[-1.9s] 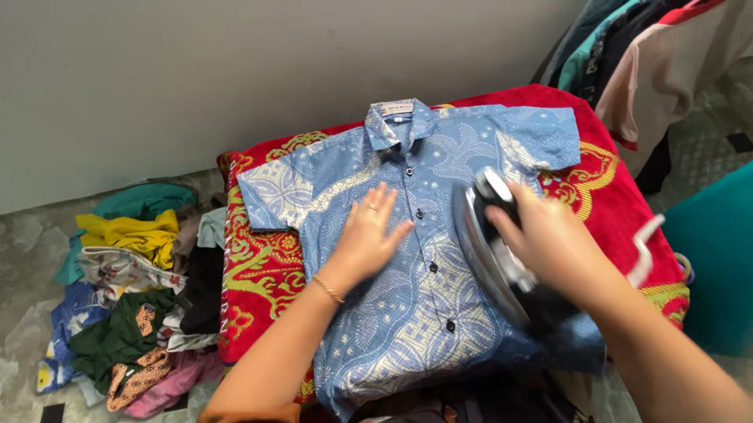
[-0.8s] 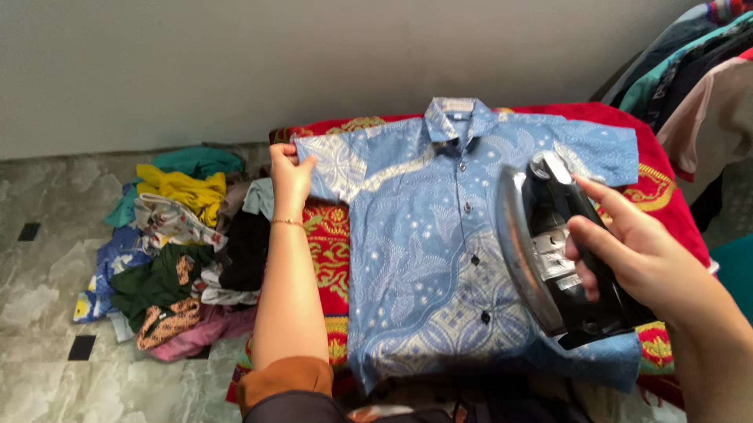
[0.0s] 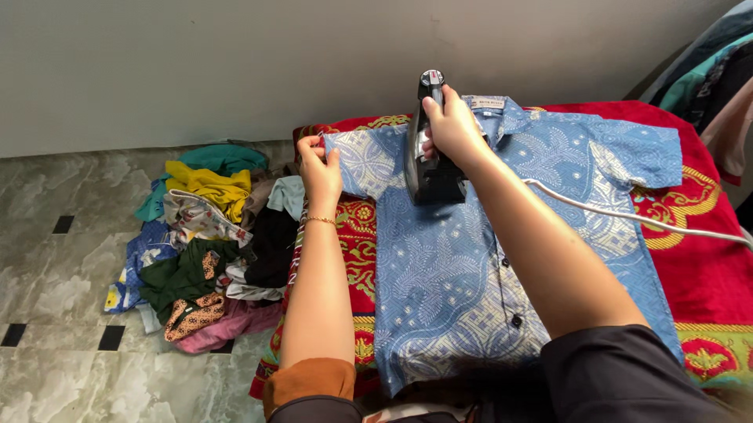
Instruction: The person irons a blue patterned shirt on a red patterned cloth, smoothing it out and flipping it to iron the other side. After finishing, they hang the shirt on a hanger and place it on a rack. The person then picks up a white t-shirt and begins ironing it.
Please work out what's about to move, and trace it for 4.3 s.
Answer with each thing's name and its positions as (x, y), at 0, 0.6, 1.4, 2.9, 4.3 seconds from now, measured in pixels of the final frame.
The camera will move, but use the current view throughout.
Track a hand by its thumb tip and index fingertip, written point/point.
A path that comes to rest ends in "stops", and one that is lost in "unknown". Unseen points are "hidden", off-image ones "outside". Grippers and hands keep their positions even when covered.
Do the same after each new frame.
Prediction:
blue patterned shirt: (494, 241) (509, 233) (507, 233) (512, 228) (505, 243)
black and silver iron: (433, 147) (449, 242) (454, 247) (372, 151) (428, 195)
left hand: (335, 150)/(317, 139) (334, 151)/(317, 140) (333, 149)/(317, 140) (318, 152)/(310, 151) (351, 160)/(317, 162)
right hand: (426, 103)/(442, 87) (457, 220)/(465, 181) (451, 229)/(459, 189) (351, 116)/(358, 89) (415, 162)/(423, 137)

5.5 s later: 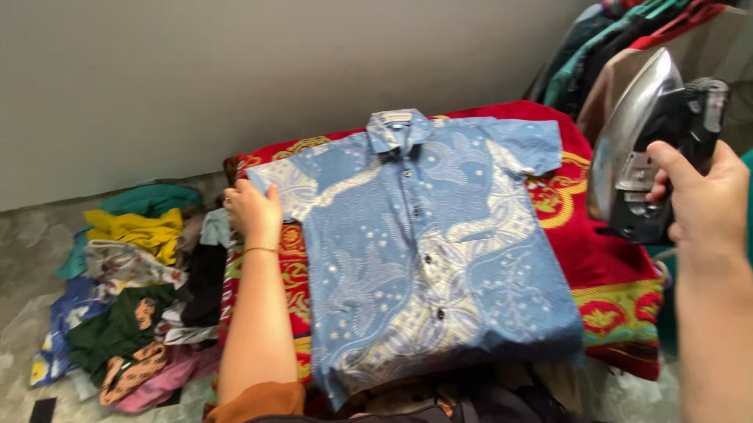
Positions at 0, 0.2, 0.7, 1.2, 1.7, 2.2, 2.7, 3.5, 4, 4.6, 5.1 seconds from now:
blue patterned shirt: (424, 241) (418, 239) (414, 243) (404, 239) (400, 240) (404, 242) (419, 241) (435, 242) stops
black and silver iron: (653, 153) (645, 142) (623, 156) stops
purple plastic hanger: hidden hidden hidden hidden (672, 282) (716, 286) (734, 378) (433, 109) (399, 124) (397, 122) (396, 113)
left hand: (274, 187)/(245, 186) (269, 187)/(244, 183) (261, 184)/(238, 177) (268, 179)/(238, 172) (265, 180)/(238, 174) (274, 176)/(253, 165) (374, 129)/(360, 129) (385, 129)/(379, 135) (383, 122)/(378, 125) (419, 166)/(414, 165) (436, 178)/(407, 165)
right hand: (653, 151)/(668, 158) (655, 150)/(663, 156) (601, 199)/(593, 205) (681, 312)/(690, 308) (656, 295)/(656, 294) (741, 327)/(741, 327) outside/(751, 359) (452, 97)/(447, 96) (419, 117)/(414, 120) (394, 122)/(395, 123) (397, 116)/(399, 117)

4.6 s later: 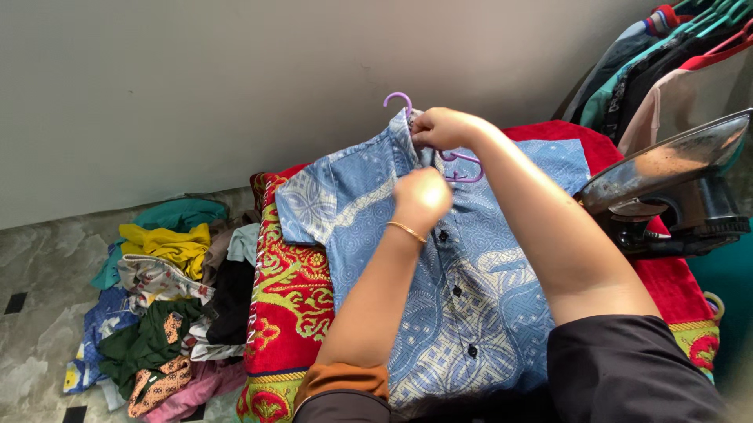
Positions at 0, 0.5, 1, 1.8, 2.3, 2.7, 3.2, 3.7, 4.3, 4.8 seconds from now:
purple plastic hanger: (418, 141) (416, 133) (412, 128) (412, 134) (406, 134) (406, 128) (425, 95) (446, 112) (419, 135) (415, 115)
left hand: (439, 186)/(433, 185) (456, 199)/(426, 184) (486, 190)/(472, 189) (487, 194)/(483, 200) (487, 205)/(480, 215) (483, 182)/(476, 190) (448, 174)/(451, 173) (326, 166)/(318, 159) (269, 161)/(264, 168) (320, 170)/(290, 136)
right hand: (414, 141)/(415, 142) (418, 136)/(420, 137) (413, 132)/(417, 139) (414, 134)/(420, 133) (411, 139)/(417, 135) (417, 134)/(418, 131) (441, 102)/(440, 103) (457, 125)/(456, 117) (449, 141)/(450, 143) (453, 127)/(456, 121)

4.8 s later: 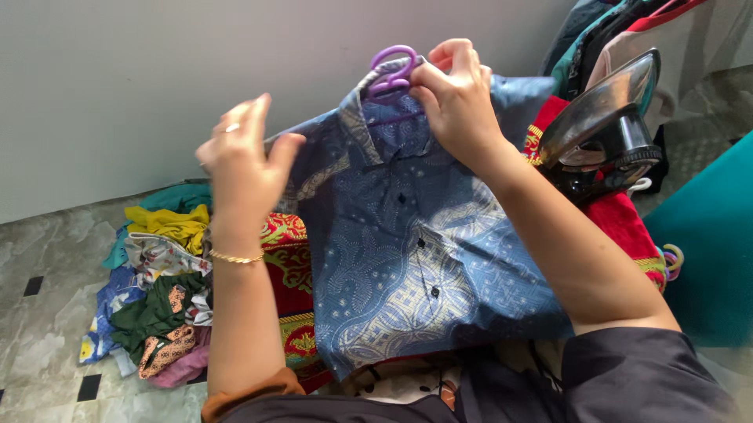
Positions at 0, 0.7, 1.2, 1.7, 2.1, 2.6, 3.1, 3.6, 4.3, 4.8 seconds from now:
blue patterned shirt: (418, 226) (407, 308) (703, 355) outside outside (716, 140) (715, 55) (689, 75) (680, 77) (637, 62)
purple plastic hanger: (391, 92) (373, 192) outside outside outside outside outside outside outside hidden
left hand: (294, 136)/(263, 106) (294, 202)/(301, 175) (582, 293)/(570, 213) (736, 404)/(737, 314) outside (708, 298)/(710, 267) (708, 314)/(734, 276) (705, 315)/(726, 274) (691, 319)/(688, 307) (526, 341)/(560, 295)
right hand: (415, 93)/(416, 86) (514, 289)/(472, 255) outside unknown

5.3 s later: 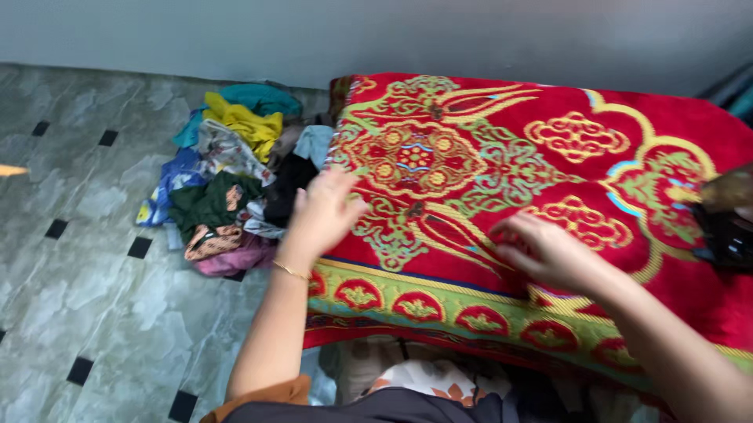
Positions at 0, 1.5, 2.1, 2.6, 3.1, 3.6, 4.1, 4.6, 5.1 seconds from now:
white t-shirt: (313, 143) (228, 81) (463, 215) (473, 214) (482, 211) (452, 238) (455, 237) (411, 173) (474, 257)
left hand: (358, 207)/(349, 180) (273, 52)/(270, 24) (481, 258)/(472, 227) (423, 231)/(407, 205) (429, 203)/(413, 173) (371, 227)/(352, 219) (398, 283)/(382, 267) (284, 170)/(279, 126) (313, 129)/(325, 88)
right hand: (497, 251)/(494, 236) (452, 208)/(444, 204) (503, 178)/(487, 166) (543, 197)/(557, 162) (443, 302)/(441, 286) (419, 200)/(405, 187) (406, 144)/(399, 132) (530, 97)/(552, 79) (645, 77)/(717, 26)

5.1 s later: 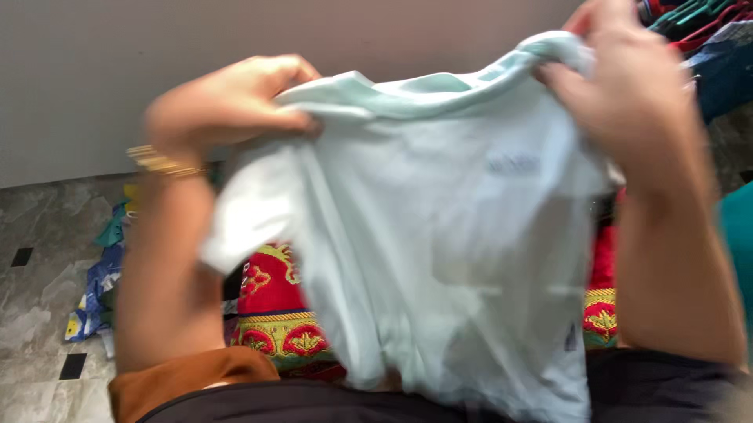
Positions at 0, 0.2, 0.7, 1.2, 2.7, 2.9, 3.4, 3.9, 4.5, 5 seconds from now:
black and silver iron: (627, 157) (627, 157) (627, 157) (627, 157) (627, 157) (627, 157) (627, 157) (627, 157) (627, 157) (660, 145)
white t-shirt: (441, 229) (427, 233) (429, 242) (428, 225) (432, 238) (428, 240) (435, 251) (435, 258) stops
left hand: (305, 127)/(312, 97) (334, 133)/(318, 90) (371, 359)/(361, 313) (321, 322)/(314, 316) (325, 342)/(329, 323) (319, 358)/(321, 337) (319, 284)/(316, 264) (334, 191)/(318, 181) (296, 205)/(274, 194) (484, 163)/(476, 151)
right hand: (546, 77)/(585, 38) (488, 120)/(505, 59) (495, 332)/(504, 299) (570, 305)/(546, 279) (581, 327)/(561, 308) (584, 352)/(560, 333) (562, 328)/(556, 296) (537, 257)/(548, 240) (561, 256)/(578, 248) (617, 211)/(612, 217)

